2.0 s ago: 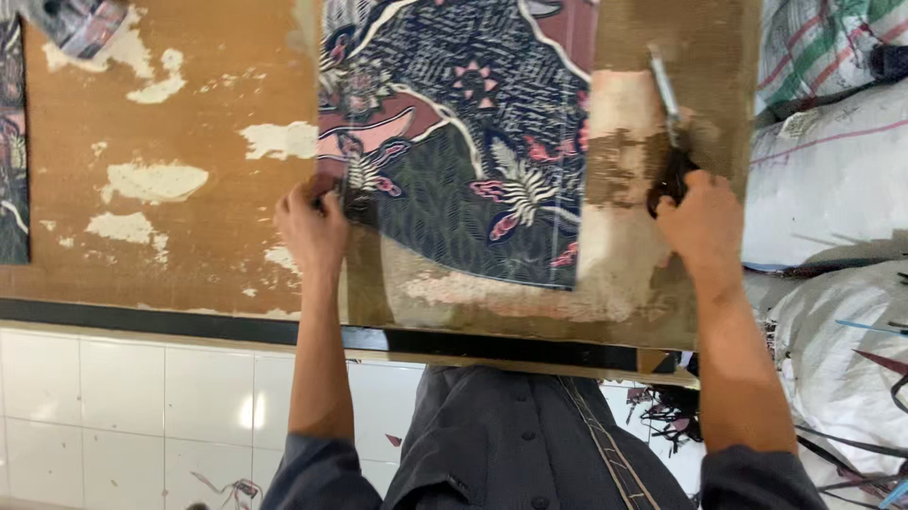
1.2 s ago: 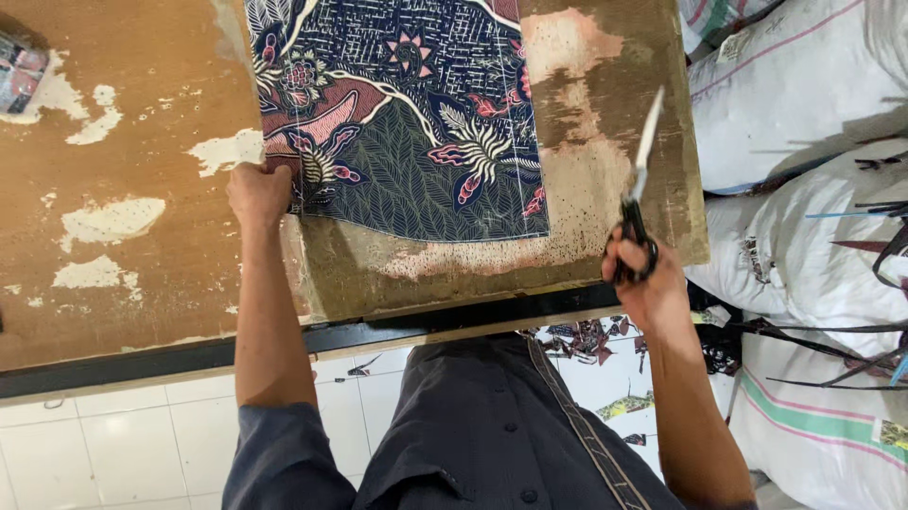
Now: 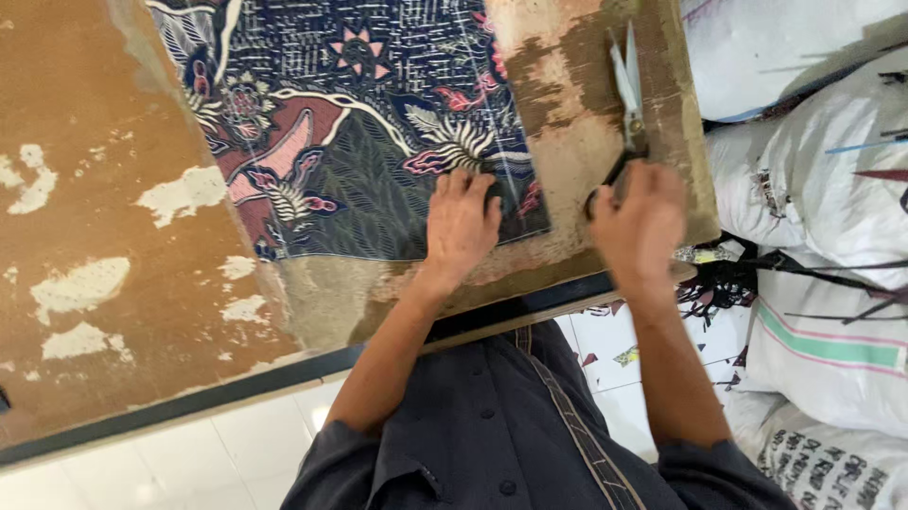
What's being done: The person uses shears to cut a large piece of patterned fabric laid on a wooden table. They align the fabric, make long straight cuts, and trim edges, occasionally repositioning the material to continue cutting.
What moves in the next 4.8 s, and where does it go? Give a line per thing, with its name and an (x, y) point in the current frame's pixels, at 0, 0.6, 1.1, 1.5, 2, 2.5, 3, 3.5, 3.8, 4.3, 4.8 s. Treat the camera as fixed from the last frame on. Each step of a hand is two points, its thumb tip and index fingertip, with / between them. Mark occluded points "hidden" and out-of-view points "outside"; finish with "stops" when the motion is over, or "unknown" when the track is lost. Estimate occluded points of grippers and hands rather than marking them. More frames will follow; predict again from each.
black-handled shears: (631, 135) (642, 125) (636, 120) (633, 164) (352, 357) (312, 343) (299, 327) (301, 326) (304, 331) (302, 317) (303, 308)
navy and pink batik fabric panel: (362, 113) (411, 57) (391, 57) (317, 114) (289, 189) (305, 212) (312, 215) (308, 213) (306, 209) (304, 197) (302, 195)
left hand: (495, 201)/(492, 179) (503, 170)/(487, 181) (500, 180)/(489, 167) (230, 246)/(221, 236) (260, 274)/(246, 246) (261, 256)/(257, 250) (264, 260)/(265, 255) stops
right hand: (595, 195)/(625, 172) (521, 210)/(529, 201) (595, 194)/(621, 160) (620, 216)/(635, 196) (355, 413)/(373, 414) (305, 402)/(323, 400) (283, 381)/(303, 386) (287, 379)/(303, 387) (292, 382)/(303, 390) (290, 368)/(302, 377) (293, 359)/(304, 368)

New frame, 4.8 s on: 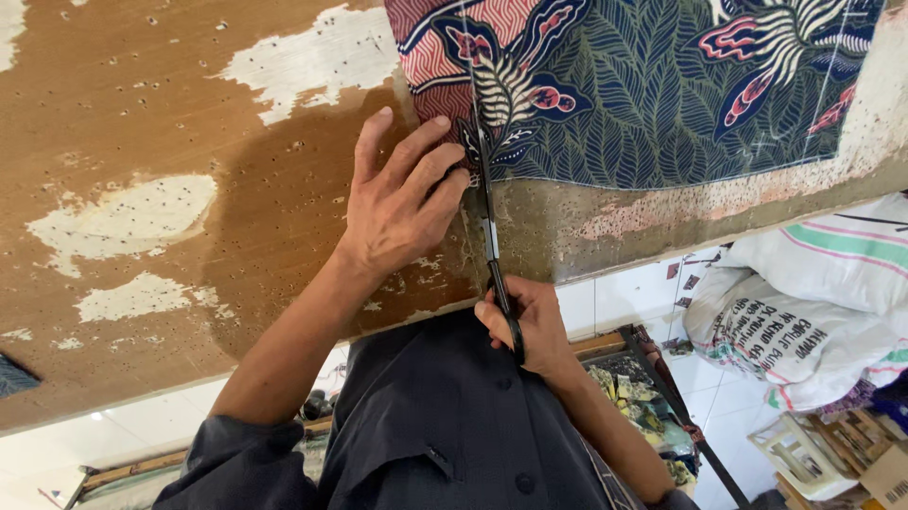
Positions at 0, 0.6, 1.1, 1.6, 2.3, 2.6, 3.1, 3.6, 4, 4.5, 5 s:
black-handled shears: (491, 241) (518, 232) (476, 221) (469, 216) (479, 220) (478, 217) (479, 213) (481, 197) (483, 199) (482, 168) (480, 137)
navy and pink batik fabric panel: (631, 88) outside outside outside outside (655, 16) (634, 39) (629, 33) (631, 21) (629, 2) outside
left hand: (455, 184)/(460, 173) outside outside outside outside (454, 175)/(447, 123) (446, 152)/(444, 130) stops
right hand: (480, 306)/(488, 313) (498, 286)/(503, 290) (468, 285)/(477, 295) (465, 284)/(475, 295) (473, 286)/(481, 294) (472, 288)/(481, 295) (466, 280)/(476, 289) (467, 270)/(478, 280) (472, 263)/(481, 272) (473, 241)/(480, 250) (472, 219)/(482, 231)

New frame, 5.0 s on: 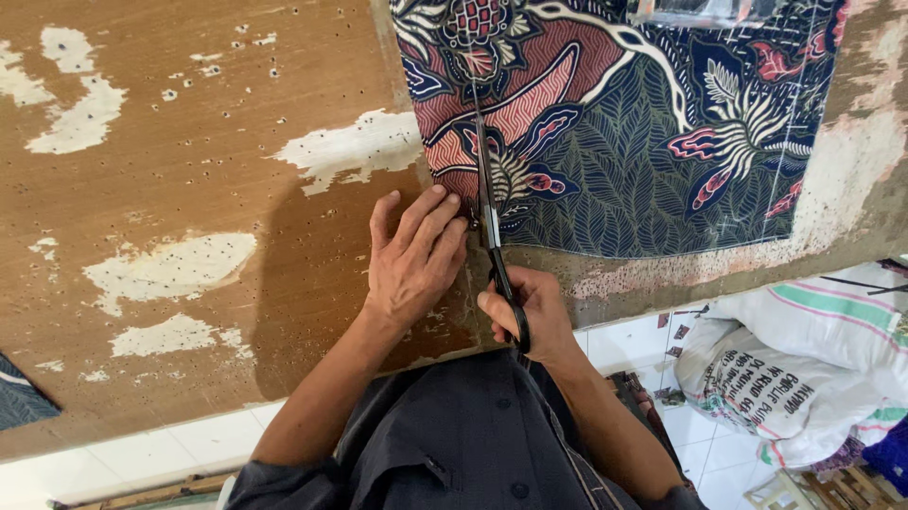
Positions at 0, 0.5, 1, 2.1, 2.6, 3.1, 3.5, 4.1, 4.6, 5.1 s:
black-handled shears: (491, 227) (489, 195) (487, 183) (482, 124) (480, 95) (477, 66) (475, 64) (472, 34) outside outside
navy and pink batik fabric panel: (617, 125) (620, 110) (617, 99) (620, 66) (619, 58) (625, 40) (624, 32) (630, 6) outside outside
left hand: (458, 236)/(460, 220) (461, 231)/(462, 199) (446, 152)/(407, 44) (446, 146)/(406, 31) (447, 147)/(407, 32) (445, 148)/(407, 31) (440, 88)/outside (431, 56)/outside stops
right hand: (481, 297)/(490, 306) (480, 271)/(489, 281) (475, 258)/(488, 270) (475, 206)/(485, 222) (473, 183)/(485, 198) (472, 155)/(478, 176) (473, 153)/(479, 166) (471, 130)/(481, 148) (466, 93)/(479, 114) (461, 50)/(475, 79)

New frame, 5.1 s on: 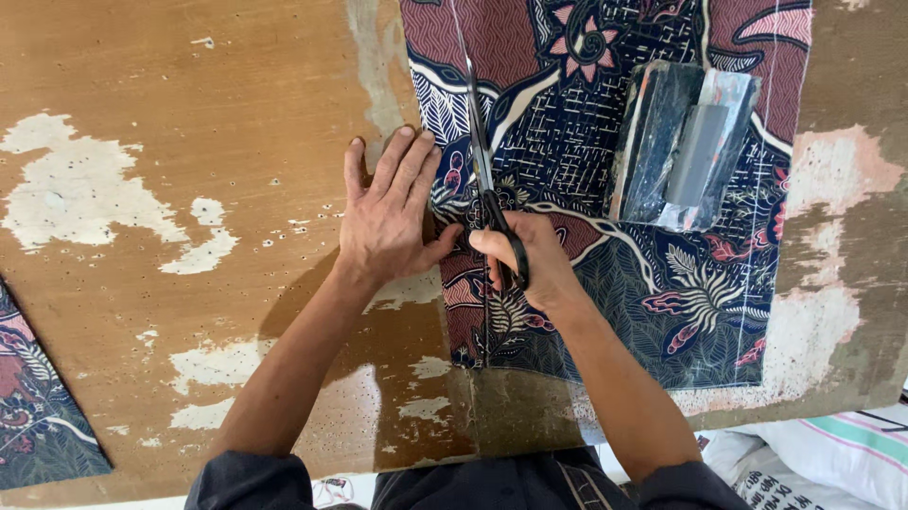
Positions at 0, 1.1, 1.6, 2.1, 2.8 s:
black-handled shears: (482, 170) (474, 115) (467, 82) (465, 45) outside
navy and pink batik fabric panel: (603, 184) (606, 175) (605, 171) (607, 171) (598, 138)
right hand: (477, 236)/(486, 252) (468, 184)/(476, 200) (462, 152)/(471, 176) (463, 119)/(472, 145) (497, 73)/(509, 90)

